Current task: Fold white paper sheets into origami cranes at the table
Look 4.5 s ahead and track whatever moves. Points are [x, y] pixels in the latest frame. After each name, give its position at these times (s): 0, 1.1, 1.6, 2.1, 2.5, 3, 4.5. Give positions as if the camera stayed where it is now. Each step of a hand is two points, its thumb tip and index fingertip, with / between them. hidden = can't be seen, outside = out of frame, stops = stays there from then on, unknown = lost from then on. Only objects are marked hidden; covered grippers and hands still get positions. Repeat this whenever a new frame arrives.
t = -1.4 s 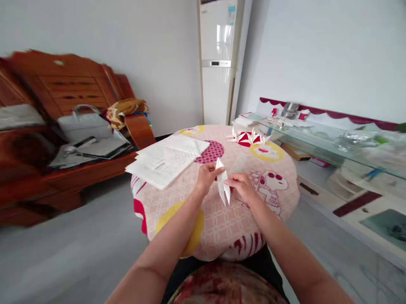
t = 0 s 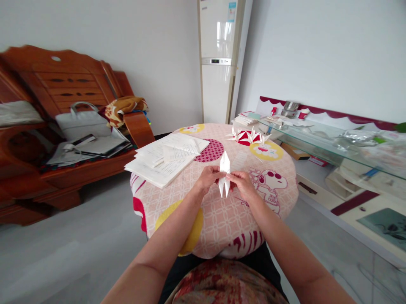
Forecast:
white folded paper crane: [225, 175] [230, 176] [233, 173] [234, 166] [225, 169] [224, 177] [224, 183]
left hand: [228, 175]/[225, 176] [230, 179]/[225, 182] [230, 175]/[224, 179] [235, 170]/[232, 172] [222, 166]/[219, 168] [222, 173]/[221, 175] [220, 190]/[226, 186]
right hand: [226, 176]/[227, 181] [230, 173]/[231, 176] [235, 170]/[237, 172] [239, 167]/[240, 166] [232, 171]/[231, 173] [226, 178]/[227, 179] [232, 190]/[222, 190]

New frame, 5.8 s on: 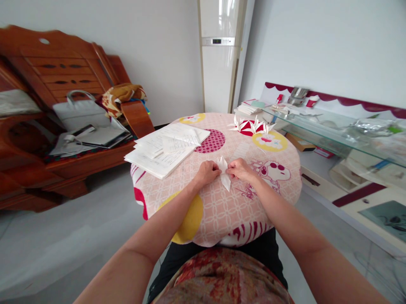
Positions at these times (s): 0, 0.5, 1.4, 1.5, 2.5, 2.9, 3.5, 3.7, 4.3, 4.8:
left hand: [219, 171]/[218, 175] [219, 170]/[217, 176] [219, 170]/[217, 175] [219, 170]/[217, 175] [220, 171]/[222, 174] [221, 175]/[223, 178] [220, 173]/[225, 174] [220, 173]/[225, 174] [221, 178]/[224, 180] [218, 175]/[224, 176]

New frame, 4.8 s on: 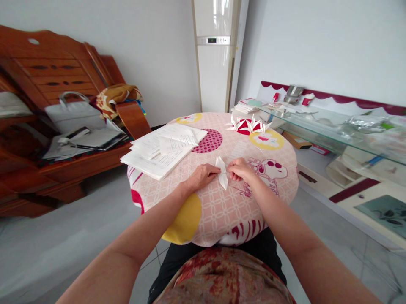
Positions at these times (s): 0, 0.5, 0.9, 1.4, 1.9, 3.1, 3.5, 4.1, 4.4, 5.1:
white folded paper crane: [222, 173] [222, 173] [223, 173] [223, 172] [219, 163] [217, 167] [219, 174] [220, 177] [219, 177] [218, 169]
left hand: [216, 174]/[222, 175] [214, 176]/[222, 172] [218, 177]/[223, 174] [216, 172]/[223, 172] [212, 167]/[219, 167] [216, 164]/[212, 153] [218, 168]/[212, 153] [216, 174]/[219, 178] [214, 180]/[220, 177] [215, 175]/[213, 179]
right hand: [229, 172]/[229, 175] [229, 172]/[222, 171] [230, 171]/[221, 169] [227, 170]/[223, 171] [221, 173]/[219, 175] [219, 165]/[219, 171] [223, 171]/[224, 178] [224, 176]/[220, 182] [227, 180]/[221, 182] [224, 174]/[226, 180]

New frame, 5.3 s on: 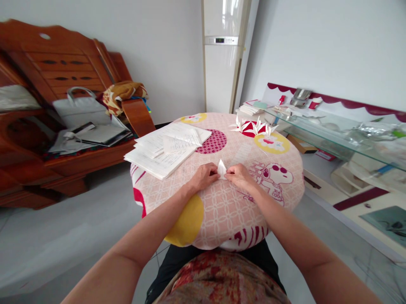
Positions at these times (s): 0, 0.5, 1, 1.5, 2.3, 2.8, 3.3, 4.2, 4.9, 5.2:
white folded paper crane: [221, 170] [223, 170] [223, 170] [223, 169] [223, 169] [223, 171] [223, 170] [219, 143] stops
left hand: [218, 176]/[215, 180] [219, 175]/[216, 178] [218, 175]/[215, 178] [218, 175]/[217, 178] [218, 175]/[216, 177] [219, 177]/[217, 171] [219, 178]/[219, 163] [220, 150]/[216, 153] [221, 151]/[216, 157] [220, 150]/[216, 157]
right hand: [226, 176]/[230, 180] [227, 177]/[230, 182] [226, 177]/[227, 180] [227, 176]/[227, 179] [227, 178]/[228, 179] [228, 179]/[229, 178] [230, 179]/[230, 177] [220, 150]/[223, 152] [221, 150]/[221, 157] [221, 150]/[221, 157]

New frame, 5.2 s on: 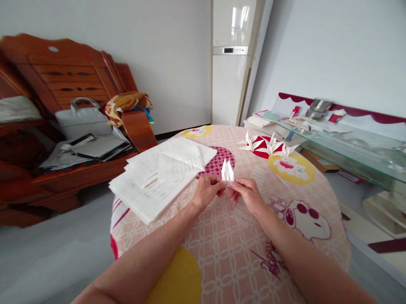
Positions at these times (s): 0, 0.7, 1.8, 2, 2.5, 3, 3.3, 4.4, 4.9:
left hand: [229, 183]/[223, 190] [229, 183]/[223, 172] [227, 182]/[222, 186] [227, 182]/[222, 187] [228, 184]/[223, 188] [226, 186]/[226, 189] stops

